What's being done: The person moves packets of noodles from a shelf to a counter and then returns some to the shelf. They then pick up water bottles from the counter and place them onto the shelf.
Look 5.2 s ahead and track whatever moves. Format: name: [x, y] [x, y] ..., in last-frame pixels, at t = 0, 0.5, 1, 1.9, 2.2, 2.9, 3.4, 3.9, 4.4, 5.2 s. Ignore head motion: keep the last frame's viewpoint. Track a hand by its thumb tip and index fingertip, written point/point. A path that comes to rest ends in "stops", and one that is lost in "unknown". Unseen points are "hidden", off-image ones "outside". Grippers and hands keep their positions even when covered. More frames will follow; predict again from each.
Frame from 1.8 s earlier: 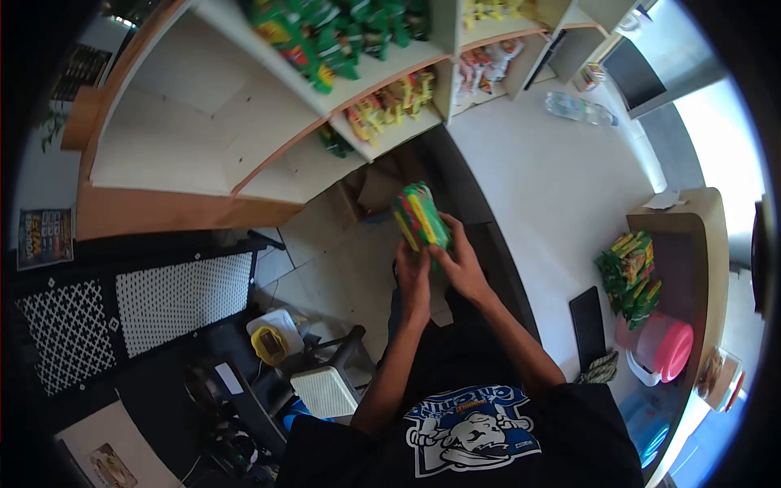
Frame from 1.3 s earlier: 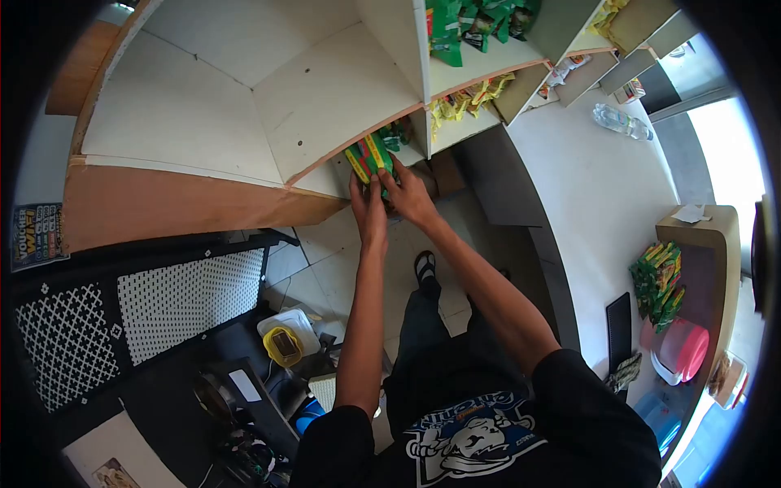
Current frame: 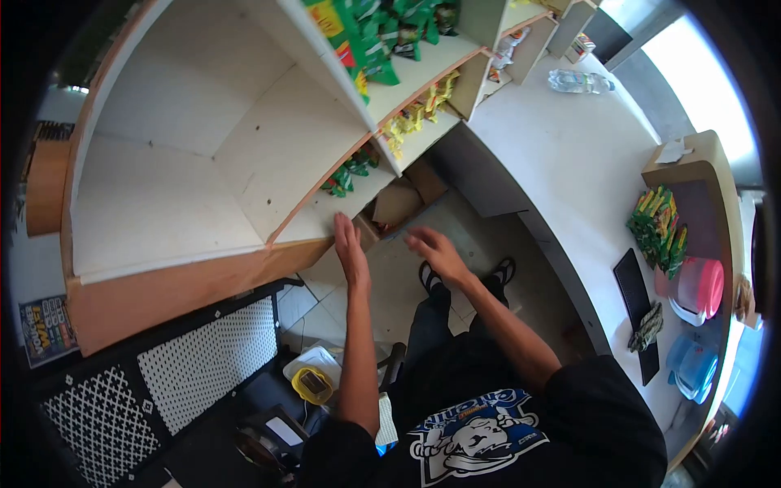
green noodle packet bunch: [657, 207] [657, 207] [657, 207] [656, 210] [622, 207] [562, 205] [354, 226] [323, 216] [318, 207] [318, 204]
left hand: [345, 221]/[337, 213] [464, 271]/[464, 270] [652, 216]/[641, 209] [661, 205]/[649, 193] [615, 207]/[604, 197] [573, 243]/[554, 216] [383, 256]/[352, 248] [350, 236]/[325, 228] [333, 217]/[315, 207] [323, 218]/[327, 203]
right hand: [411, 240]/[410, 233] [585, 275]/[576, 271] [660, 265]/[660, 260] [664, 234]/[665, 233] [636, 228]/[643, 223] [583, 224]/[573, 209] [384, 237]/[377, 217] [333, 216]/[330, 194] [322, 197]/[325, 191] [322, 213]/[325, 210]

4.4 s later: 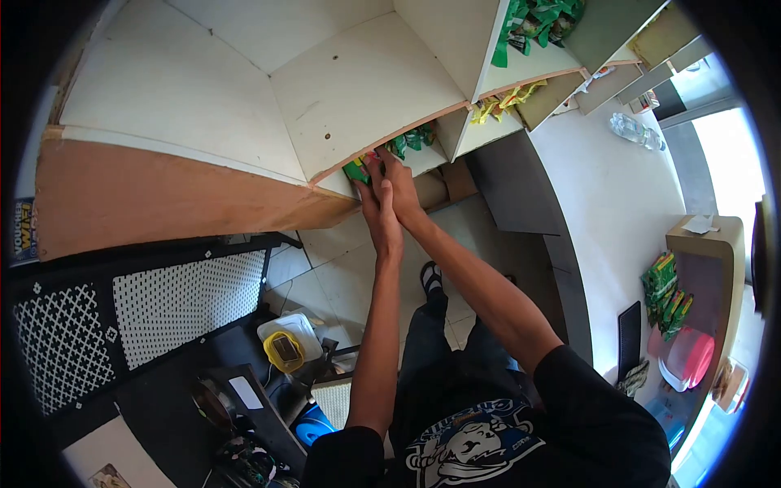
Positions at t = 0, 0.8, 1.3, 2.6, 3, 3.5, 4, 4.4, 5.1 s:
green noodle packet bunch: [659, 277] [659, 277] [659, 277] [659, 277] [660, 271] [656, 258] [624, 243] [493, 206] [422, 129]
left hand: [385, 179]/[361, 164] [370, 177]/[376, 165] [370, 173]/[373, 164] [667, 294]/[673, 274] [665, 293]/[674, 271] [661, 279]/[658, 254] [632, 266]/[623, 247] [513, 248]/[489, 225] [409, 133]/[400, 118]
right hand: [371, 157]/[374, 152] [367, 172]/[368, 171] [362, 173]/[368, 169] [650, 308]/[643, 300] [657, 302]/[652, 292] [664, 285]/[664, 276] [637, 271]/[638, 256] [529, 237]/[526, 207] [436, 145]/[447, 126]

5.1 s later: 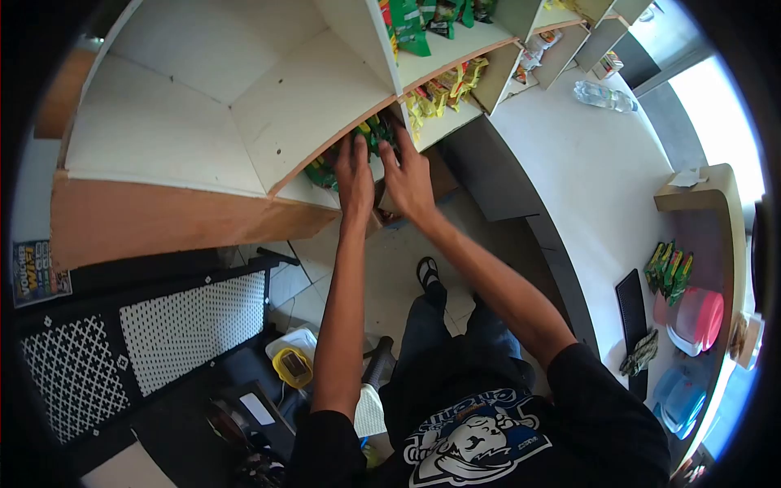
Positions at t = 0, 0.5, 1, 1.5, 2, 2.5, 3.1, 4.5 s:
green noodle packet bunch: [375, 131] [361, 134] [365, 146] [365, 146] [365, 146] [365, 146] [365, 146] hidden
green noodle packet bunch: [677, 273] [677, 273] [677, 273] [677, 273] [677, 273] [672, 270] [681, 264] [342, 151]
left hand: [357, 136]/[352, 124] [348, 125]/[342, 119] [376, 220]/[376, 206] [524, 273]/[519, 269] [678, 268]/[671, 264] [678, 272]/[672, 267] [692, 289]/[693, 259] [333, 166]/[317, 146]
right hand: [383, 142]/[394, 123] [355, 131]/[372, 108] [479, 235]/[470, 227] [625, 336]/[618, 326] [685, 294]/[698, 295] [682, 287]/[691, 293] [691, 289]/[698, 286] [352, 174]/[366, 145]

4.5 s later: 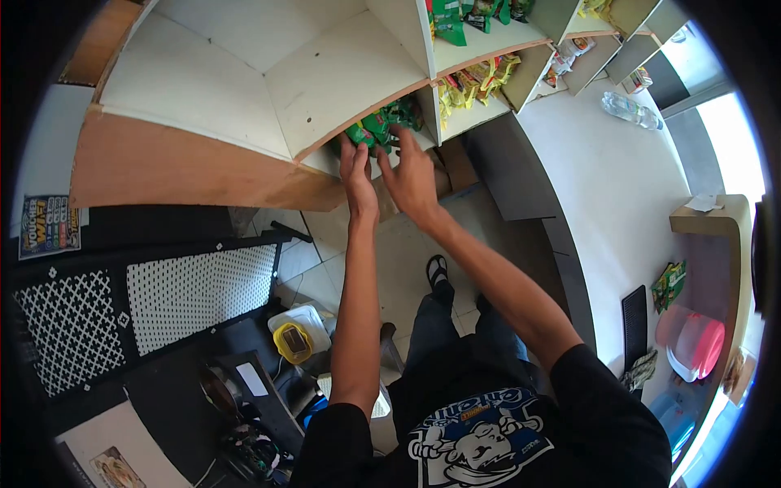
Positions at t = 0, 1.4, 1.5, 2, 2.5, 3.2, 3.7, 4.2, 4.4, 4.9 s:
green noodle packet bunch: [669, 284] [669, 284] [669, 284] [667, 283] [665, 262] [582, 222] [370, 164] [340, 160] [334, 158] [334, 153]
left hand: [360, 141]/[346, 121] [442, 284]/[444, 287] [477, 273]/[475, 272] [679, 300]/[682, 283] [675, 279]/[670, 259] [595, 258]/[575, 228] [402, 203]/[365, 189] [363, 194]/[350, 175] [357, 182]/[345, 161] [341, 158]/[344, 145]
right hand: [378, 151]/[394, 125] [583, 280]/[581, 272] [611, 298]/[609, 289] [666, 308]/[663, 310] [672, 287]/[676, 284] [610, 253]/[612, 227] [403, 190]/[397, 157] [346, 148]/[349, 129] [342, 134]/[342, 129] [347, 138]/[349, 134]

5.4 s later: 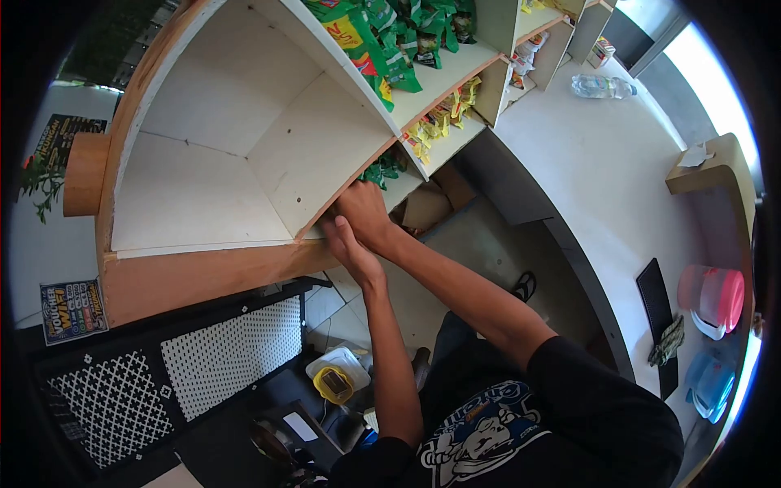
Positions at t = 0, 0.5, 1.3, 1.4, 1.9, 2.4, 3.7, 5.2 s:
green noodle packet bunch: [330, 213] [327, 214] [334, 214] [332, 214] [344, 205] [352, 195] [363, 184] [346, 206]
left hand: [333, 219]/[335, 202] [342, 216]/[332, 205] [360, 218]/[339, 190] [356, 217]/[343, 189] [349, 205]/[337, 194] [343, 197]/[332, 186] [371, 207]/[341, 184] [448, 307]/[438, 302]
right hand: [338, 210]/[340, 201] [340, 206]/[342, 199] [349, 197]/[356, 194] [345, 196]/[353, 195] [353, 191]/[356, 187] [361, 189]/[361, 181] [361, 209]/[346, 183] [612, 322]/[604, 317]

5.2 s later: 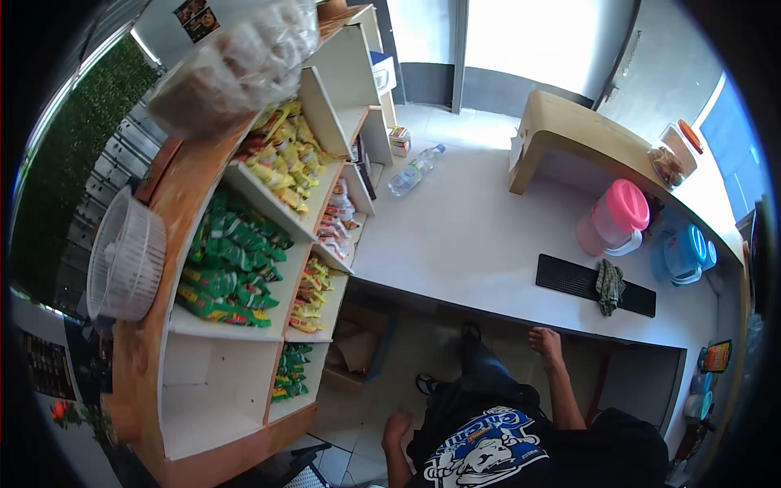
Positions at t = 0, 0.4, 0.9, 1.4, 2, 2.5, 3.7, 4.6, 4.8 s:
clear water bottle with blue cap: [415, 171] [415, 171] [415, 171] [420, 176] [460, 204] [561, 203] [556, 188] stops
clear water bottle with blue cap: hidden hidden [296, 106] [296, 106] [296, 106] [296, 106] [296, 106] [304, 99] [318, 93]
left hand: [411, 411]/[404, 411] [433, 329]/[426, 332] [426, 194]/[415, 181] [426, 197]/[405, 181] [468, 234]/[444, 217] [549, 223]/[553, 201] [388, 114]/[356, 113] [327, 83]/[303, 100] [345, 86]/[311, 98]
right hand: [540, 328]/[533, 329] [522, 264]/[520, 275] [506, 220]/[499, 228] [467, 211]/[464, 214] [460, 218]/[466, 202] [546, 226]/[559, 211] [451, 159]/[449, 155] [302, 108]/[299, 88] [323, 108]/[323, 91]

